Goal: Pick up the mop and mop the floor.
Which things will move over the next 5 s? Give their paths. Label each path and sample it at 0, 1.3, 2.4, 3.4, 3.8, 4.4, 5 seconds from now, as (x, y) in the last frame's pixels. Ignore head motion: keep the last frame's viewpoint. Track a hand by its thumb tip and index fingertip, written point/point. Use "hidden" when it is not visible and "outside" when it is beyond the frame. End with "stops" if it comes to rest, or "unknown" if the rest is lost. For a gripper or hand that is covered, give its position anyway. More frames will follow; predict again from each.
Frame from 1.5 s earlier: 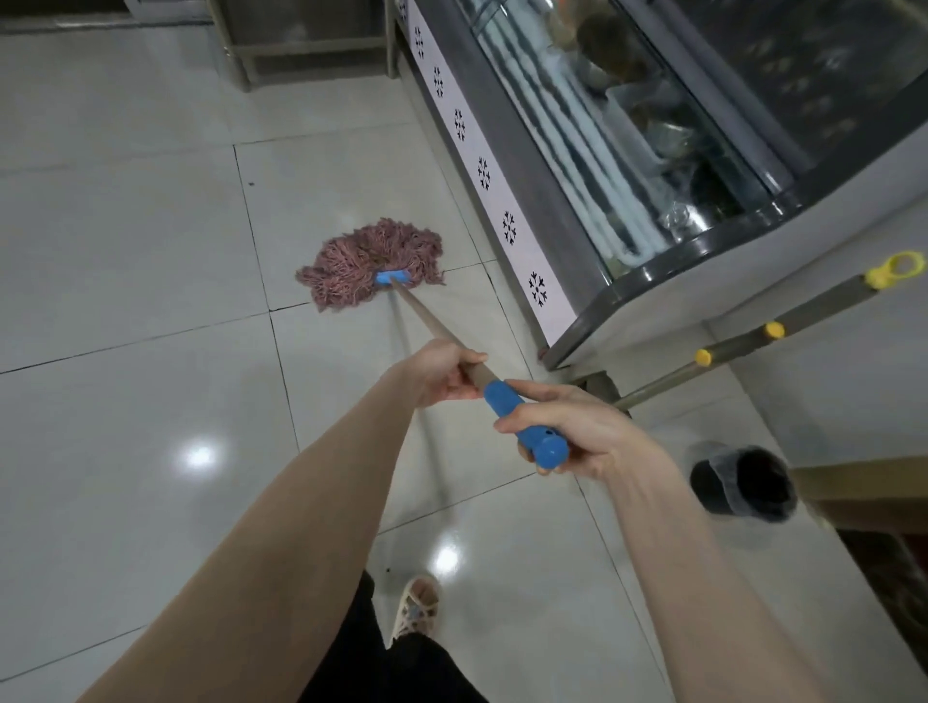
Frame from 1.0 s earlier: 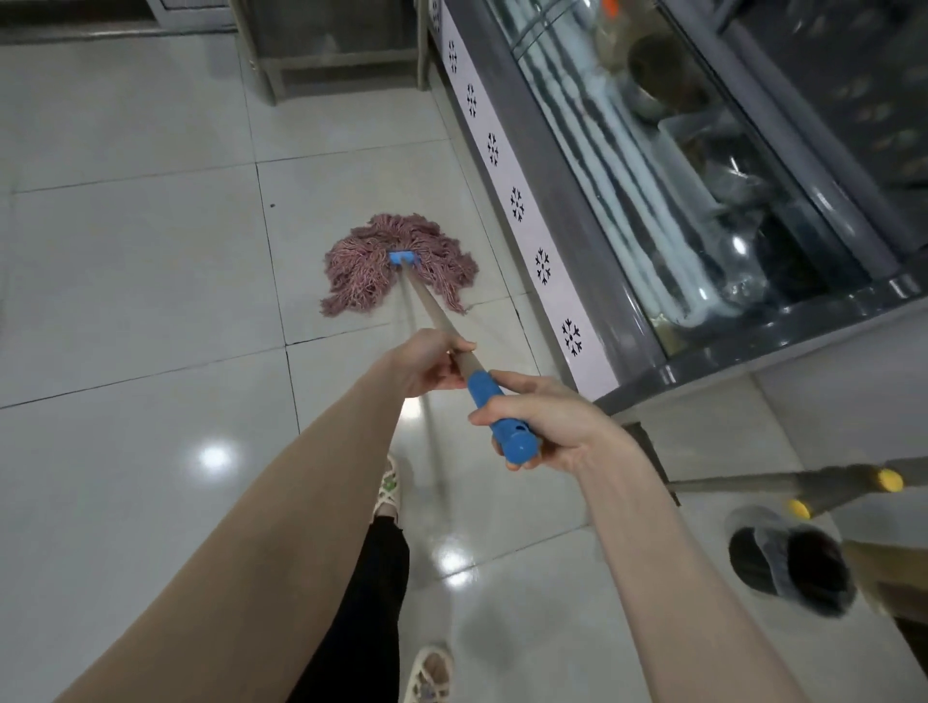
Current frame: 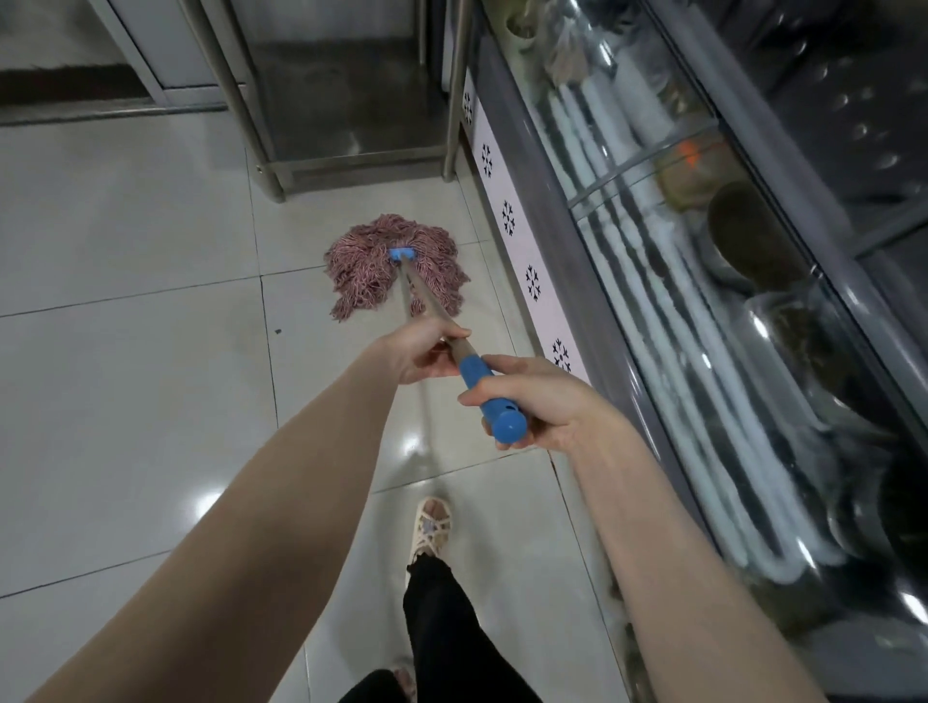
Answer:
string mop with blue grip and pink head: (429, 300) (389, 131) (546, 330) (283, 381) (409, 605) outside outside
left hand: (469, 333)/(464, 336) (419, 181)/(418, 190) (575, 386)/(561, 371) (358, 423)/(352, 424) (483, 654)/(469, 653) outside outside
right hand: (460, 399)/(464, 369) (383, 189)/(404, 179) (567, 460)/(573, 410) (326, 530)/(354, 458) outside outside outside

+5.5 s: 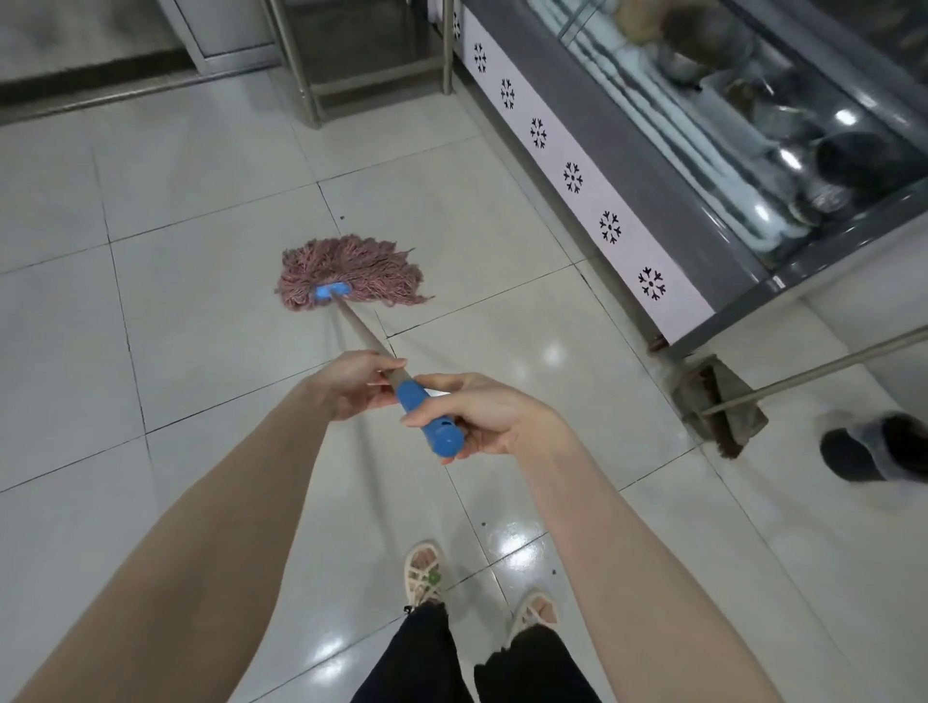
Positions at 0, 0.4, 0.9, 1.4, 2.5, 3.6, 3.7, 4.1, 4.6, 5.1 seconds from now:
string mop with blue grip and pink head: (370, 339) (518, 404) (787, 492) (815, 493) (659, 141) outside outside outside outside outside
left hand: (409, 362)/(401, 366) (567, 423)/(563, 432) (840, 530)/(823, 532) (849, 523)/(834, 524) (679, 179)/(677, 179) (600, 19)/(596, 27) (588, 8)/(585, 13) outside outside outside
right hand: (404, 418)/(405, 383) (615, 501)/(596, 457) outside/(896, 596) outside/(893, 579) (715, 173)/(699, 169) outside outside outside outside outside

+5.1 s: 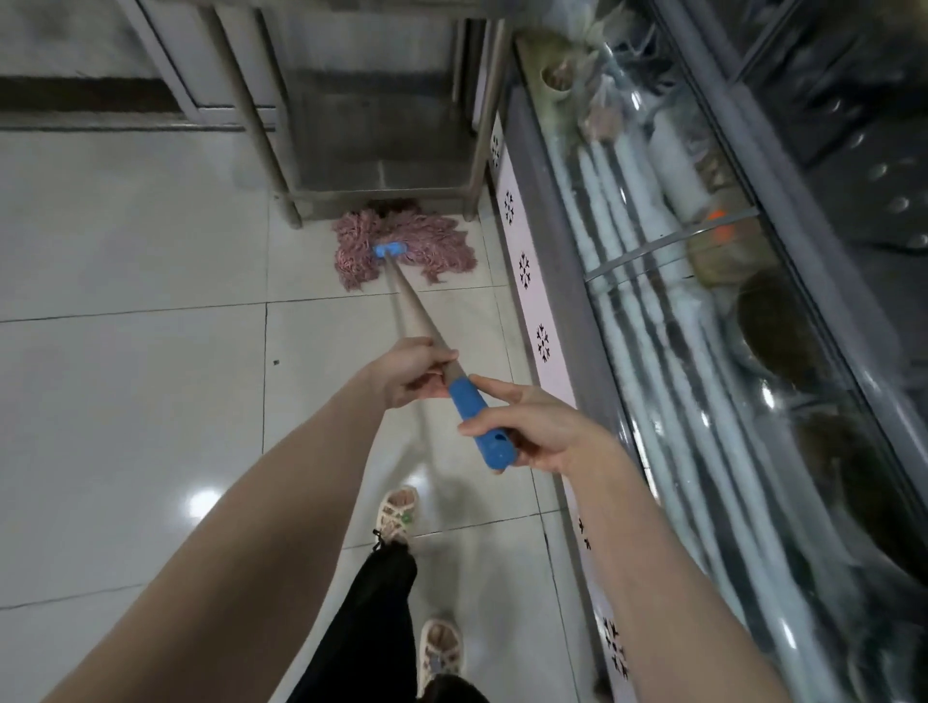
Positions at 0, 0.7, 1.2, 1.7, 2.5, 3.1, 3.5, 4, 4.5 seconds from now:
string mop with blue grip and pink head: (422, 315) (135, 417) outside outside outside outside outside outside outside
left hand: (459, 354)/(456, 354) (215, 421)/(208, 431) (47, 258)/(26, 256) (46, 139)/(45, 140) (43, 36)/(40, 34) (49, 114)/(49, 117) (12, 237)/(8, 240) outside (41, 606)/(32, 619)
right hand: (458, 431)/(458, 379) (158, 535)/(192, 467) outside outside outside/(1, 19) outside outside outside outside

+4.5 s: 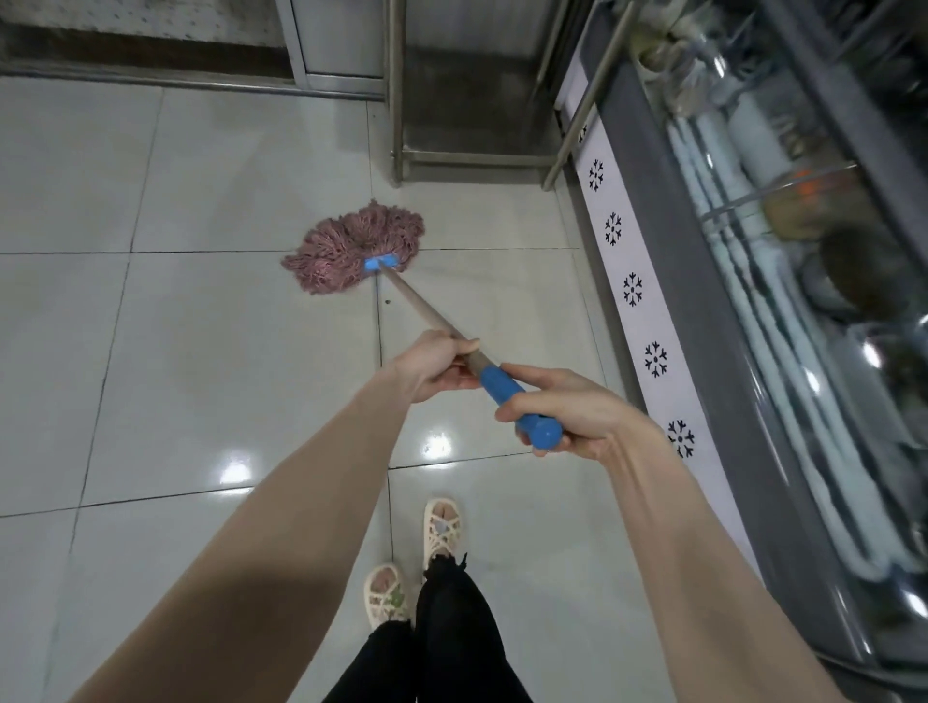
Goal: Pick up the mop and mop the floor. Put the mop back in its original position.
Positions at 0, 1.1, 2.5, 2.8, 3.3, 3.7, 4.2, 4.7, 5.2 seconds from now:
string mop with blue grip and pink head: (431, 315) (656, 544) outside outside hidden outside outside outside hidden
left hand: (479, 343)/(480, 348) (655, 542)/(653, 552) outside outside outside outside outside outside unknown
right hand: (495, 411)/(497, 362) (704, 695)/(702, 648) unknown

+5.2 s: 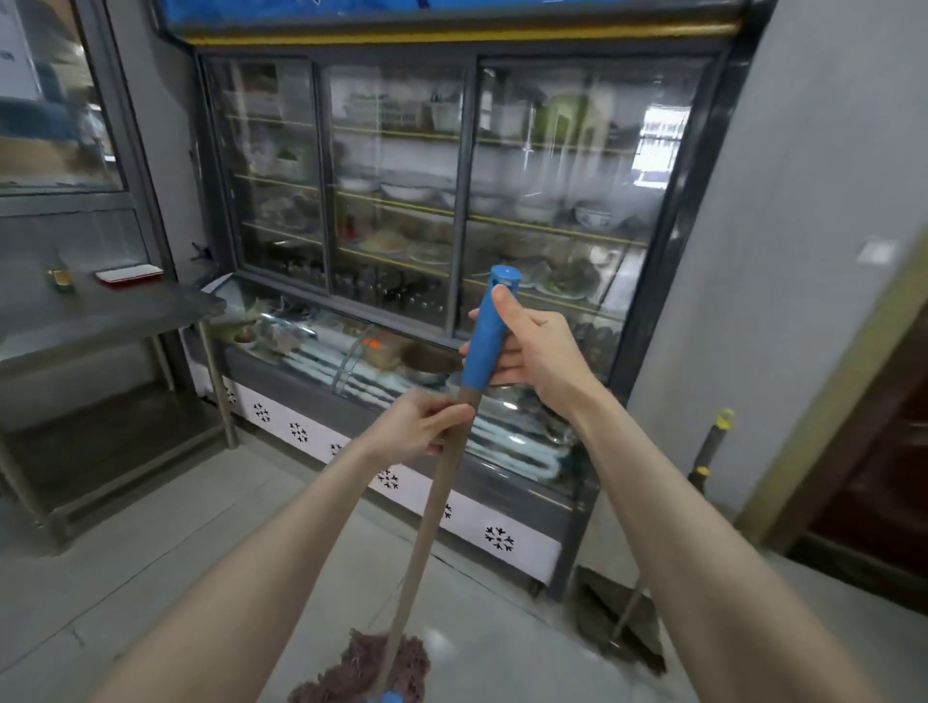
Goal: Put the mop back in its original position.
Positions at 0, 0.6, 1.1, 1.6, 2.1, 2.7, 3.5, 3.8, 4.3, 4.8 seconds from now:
string mop with blue grip and pink head: (442, 483) (914, 594) outside outside outside outside (868, 264) (824, 273) (771, 310) (736, 317)
left hand: (468, 409)/(471, 432) (925, 477)/(922, 512) outside outside outside outside (878, 222)/(865, 237) (829, 239)/(823, 251) (766, 285)/(765, 295) (729, 294)/(729, 303)
right hand: (492, 291)/(469, 323) outside outside outside outside outside outside/(912, 180) (869, 186)/(851, 205) (784, 240)/(781, 253) (737, 257)/(731, 269)

